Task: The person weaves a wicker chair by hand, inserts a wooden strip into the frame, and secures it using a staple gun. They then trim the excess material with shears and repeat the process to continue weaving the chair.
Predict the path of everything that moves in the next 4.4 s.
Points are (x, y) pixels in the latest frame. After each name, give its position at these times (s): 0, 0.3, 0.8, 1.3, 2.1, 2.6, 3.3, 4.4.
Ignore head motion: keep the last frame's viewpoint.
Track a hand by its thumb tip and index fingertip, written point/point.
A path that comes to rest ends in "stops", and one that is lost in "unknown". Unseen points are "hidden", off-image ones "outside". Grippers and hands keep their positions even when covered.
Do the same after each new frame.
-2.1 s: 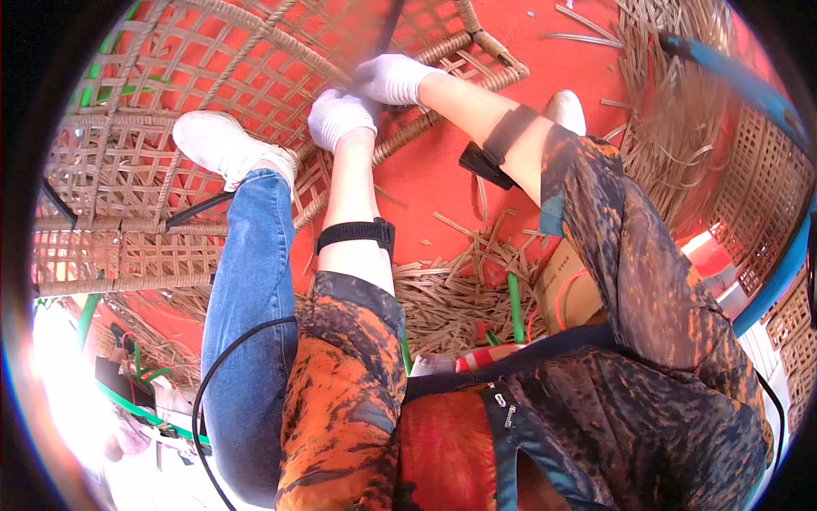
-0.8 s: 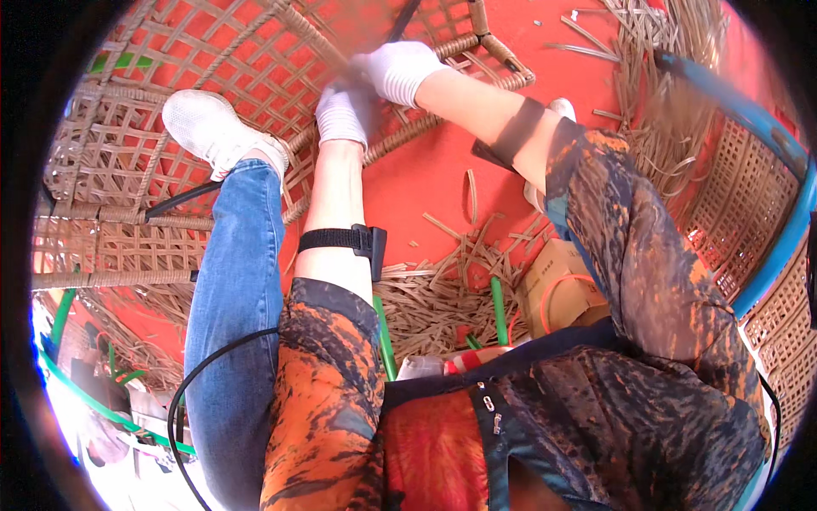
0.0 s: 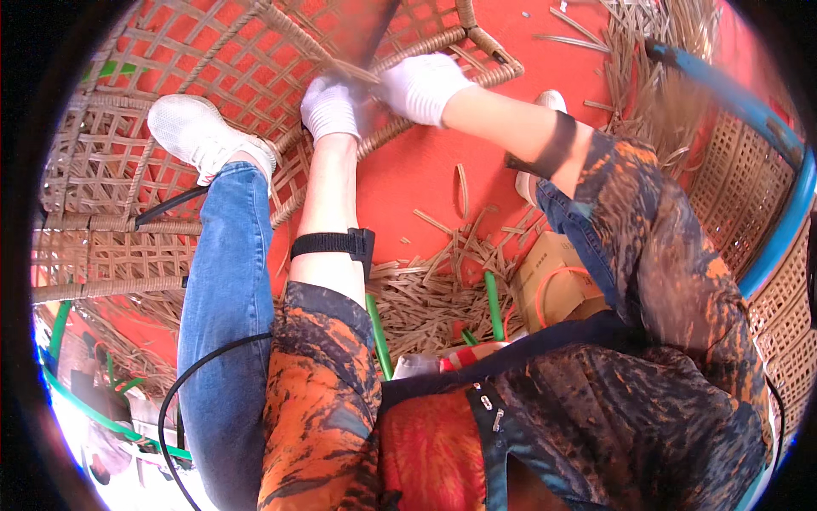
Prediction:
woven wicker chair frame: (211, 100) (228, 80) (236, 74) (237, 76) (188, 67) (168, 69) (166, 103) (180, 35)
flat brown wicker strip: (355, 73) (383, 58) hidden hidden (354, 97) (336, 84) (347, 86) hidden
left hand: (343, 69)/(346, 66) (369, 53)/(355, 61) (356, 59)/(346, 68) (353, 56)/(350, 67) (321, 64)/(317, 72) unknown
right hand: (390, 86)/(397, 85) (425, 60)/(446, 66) (389, 58)/(391, 57) (383, 92)/(380, 88) (365, 123)/(371, 122) (345, 122)/(344, 119) (368, 128)/(367, 122) (346, 292)/(324, 266)

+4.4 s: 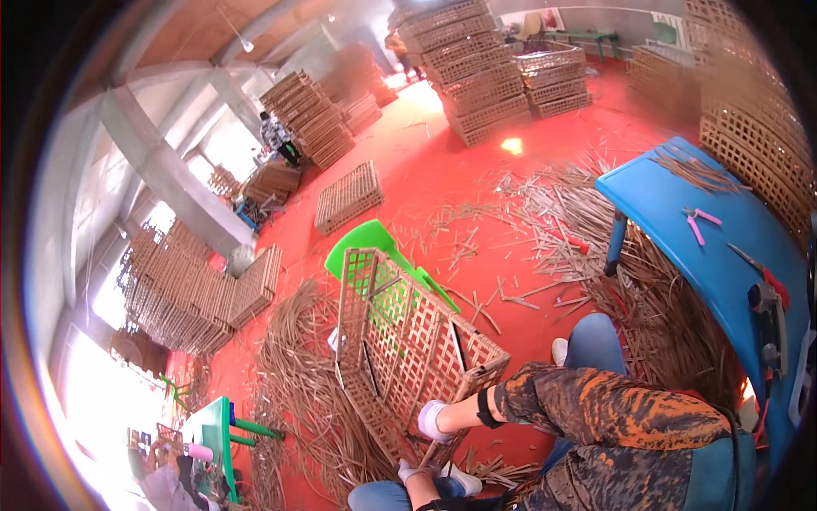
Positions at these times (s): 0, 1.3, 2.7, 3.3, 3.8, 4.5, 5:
woven wicker chair frame: (408, 351) (445, 407) (449, 356) (466, 390) (459, 386) (457, 396) (457, 385)
left hand: (397, 455)/(412, 454) (421, 325)/(408, 316) (431, 469)/(438, 443) (440, 425)/(440, 406) (443, 428)/(441, 414) (451, 430)/(448, 418) (462, 426)/(458, 416)
right hand: (448, 438)/(442, 429) (454, 379)/(470, 394) (490, 355)/(496, 373) (481, 366)/(486, 383) (486, 378)/(491, 379) (475, 372)/(472, 380) (473, 369)/(471, 371)

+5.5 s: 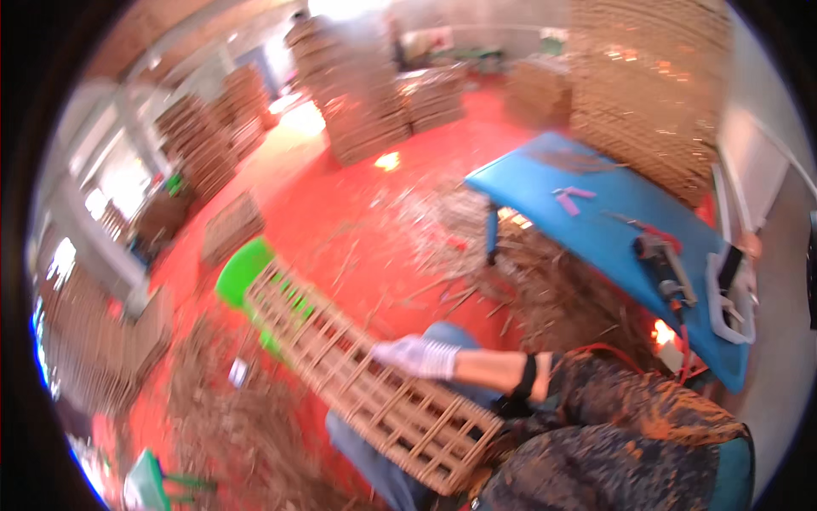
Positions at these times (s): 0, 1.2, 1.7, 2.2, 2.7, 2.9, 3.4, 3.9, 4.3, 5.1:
woven wicker chair frame: (360, 381) (344, 401) (355, 405) (359, 393) (382, 395) (380, 398) (360, 408) (346, 414) (346, 435) (327, 442)
flat brown wicker strip: hidden hidden hidden hidden (377, 323) (345, 312) (386, 380) (357, 409) (280, 389) (261, 393)
left hand: (372, 409)/(364, 403) (389, 430)/(378, 415) (351, 450)/(347, 437) (352, 421)/(355, 408) (381, 343)/(383, 340) (360, 339)/(370, 340) (381, 369)/(352, 353) (431, 492)/(431, 475) outside outside
right hand: (374, 353)/(378, 366) (377, 398)/(386, 408) (392, 381)/(392, 377) (409, 338)/(402, 334) (396, 313)/(388, 297) (387, 342)/(377, 337) (356, 403)/(343, 397) (311, 435)/(316, 438) (277, 415)/(285, 432) (261, 410)/(258, 425)

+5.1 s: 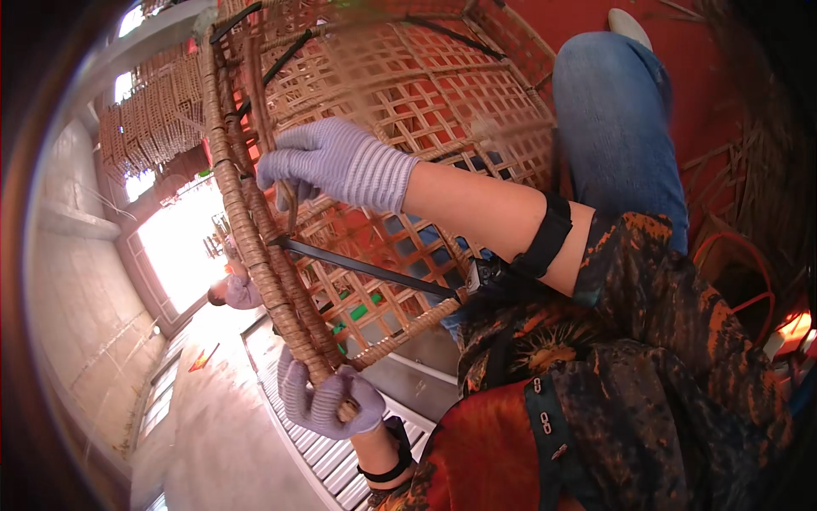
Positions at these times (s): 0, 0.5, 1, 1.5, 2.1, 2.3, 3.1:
woven wicker chair frame: (370, 198) (324, 224) (431, 159) (432, 144) (442, 176) (433, 188) (423, 188)
flat brown wicker strip: (264, 134) (301, 21) outside outside outside outside hidden
left hand: (339, 375)/(331, 379) (473, 417)/(478, 407) (388, 219)/(390, 185) (311, 235)/(288, 235) outside outside (347, 227)/(346, 210)
right hand: (261, 174)/(268, 186) (315, 74)/(316, 98) (442, 17)/(424, 46) outside/(414, 22) (445, 20)/(428, 35) (451, 114)/(430, 110) (490, 189)/(485, 186)

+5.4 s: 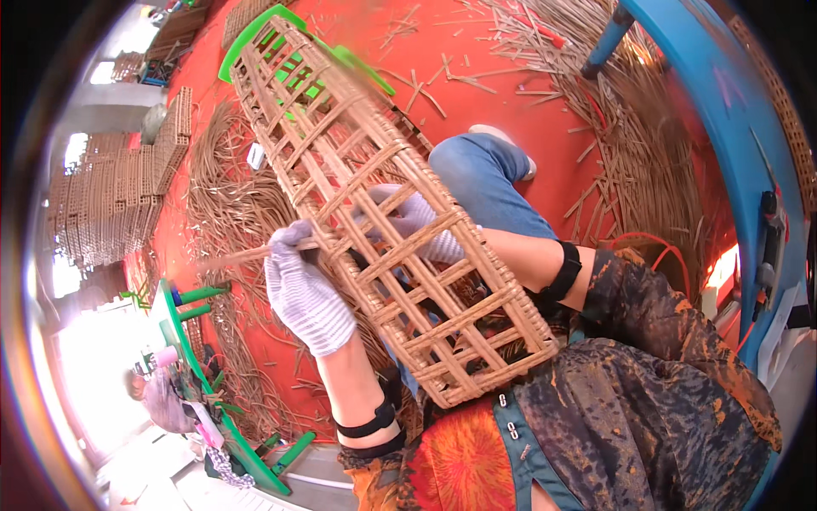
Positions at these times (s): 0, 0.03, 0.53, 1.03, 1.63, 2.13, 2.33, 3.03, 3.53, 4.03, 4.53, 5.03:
woven wicker chair frame: (370, 211) (364, 210) (341, 249) (323, 279) (316, 284) (319, 284) (317, 281) (313, 287) (314, 291) (320, 288) (314, 288) (326, 260)
flat brown wicker strip: (255, 254) (242, 253) (198, 270) hidden hidden hidden hidden (123, 317) (115, 303) (146, 291) (162, 320) (200, 336)
left hand: (277, 247)/(296, 232) (271, 248)/(289, 234) (236, 290)/(227, 278) (186, 355)/(191, 347) (222, 398)/(222, 394) (215, 390)/(215, 390) (217, 389)/(216, 389) (164, 336)/(173, 341) (166, 355)/(163, 345) (203, 368)/(202, 365) (217, 358)/(219, 358) (248, 293)/(252, 296)
right hand: (374, 190)/(363, 207) (380, 192)/(369, 209) (321, 227)/(322, 236) (291, 316)/(295, 316) (266, 337)/(265, 338) (275, 336)/(274, 333) (271, 334)/(268, 330) (271, 340)/(253, 333) (267, 342)/(256, 336) (257, 336)/(262, 328) (251, 338)/(263, 328) (301, 237)/(307, 248)

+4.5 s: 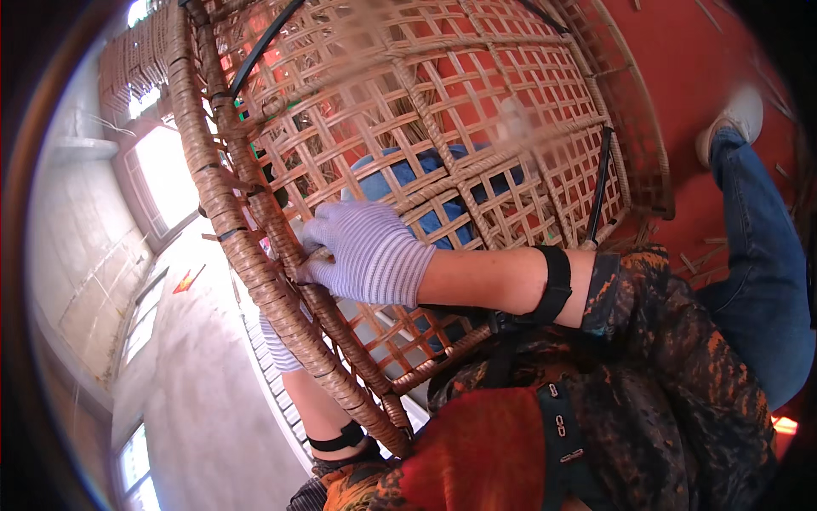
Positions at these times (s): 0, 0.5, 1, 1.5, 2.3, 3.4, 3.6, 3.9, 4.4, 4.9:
woven wicker chair frame: (396, 185) (417, 157) (459, 195) (504, 226) (471, 255) (483, 230) (529, 192) (523, 141) (519, 116) (534, 166)
flat brown wicker strip: (212, 238) (257, 231) (301, 203) (349, 205) (357, 231) (367, 197) (370, 188) (363, 184) (376, 165) (353, 197)
pneumatic staple gun: hidden hidden (723, 503) (723, 503) (723, 503) (723, 503) (723, 503) (723, 503) (751, 471) hidden
left hand: (274, 263)/(277, 261) (312, 182)/(318, 183) (371, 155)/(381, 157) (421, 187)/(434, 193) (416, 207)/(427, 214) (433, 170)/(445, 176) (442, 161)/(452, 169) (417, 151)/(446, 114) (408, 142)/(439, 105) (426, 158)/(436, 169)
right hand: (306, 274)/(323, 244) (383, 128)/(393, 133) (521, 335)/(560, 245) (548, 381)/(556, 372) (493, 257)/(442, 245) (488, 266)/(439, 255) (516, 338)/(445, 323) unknown

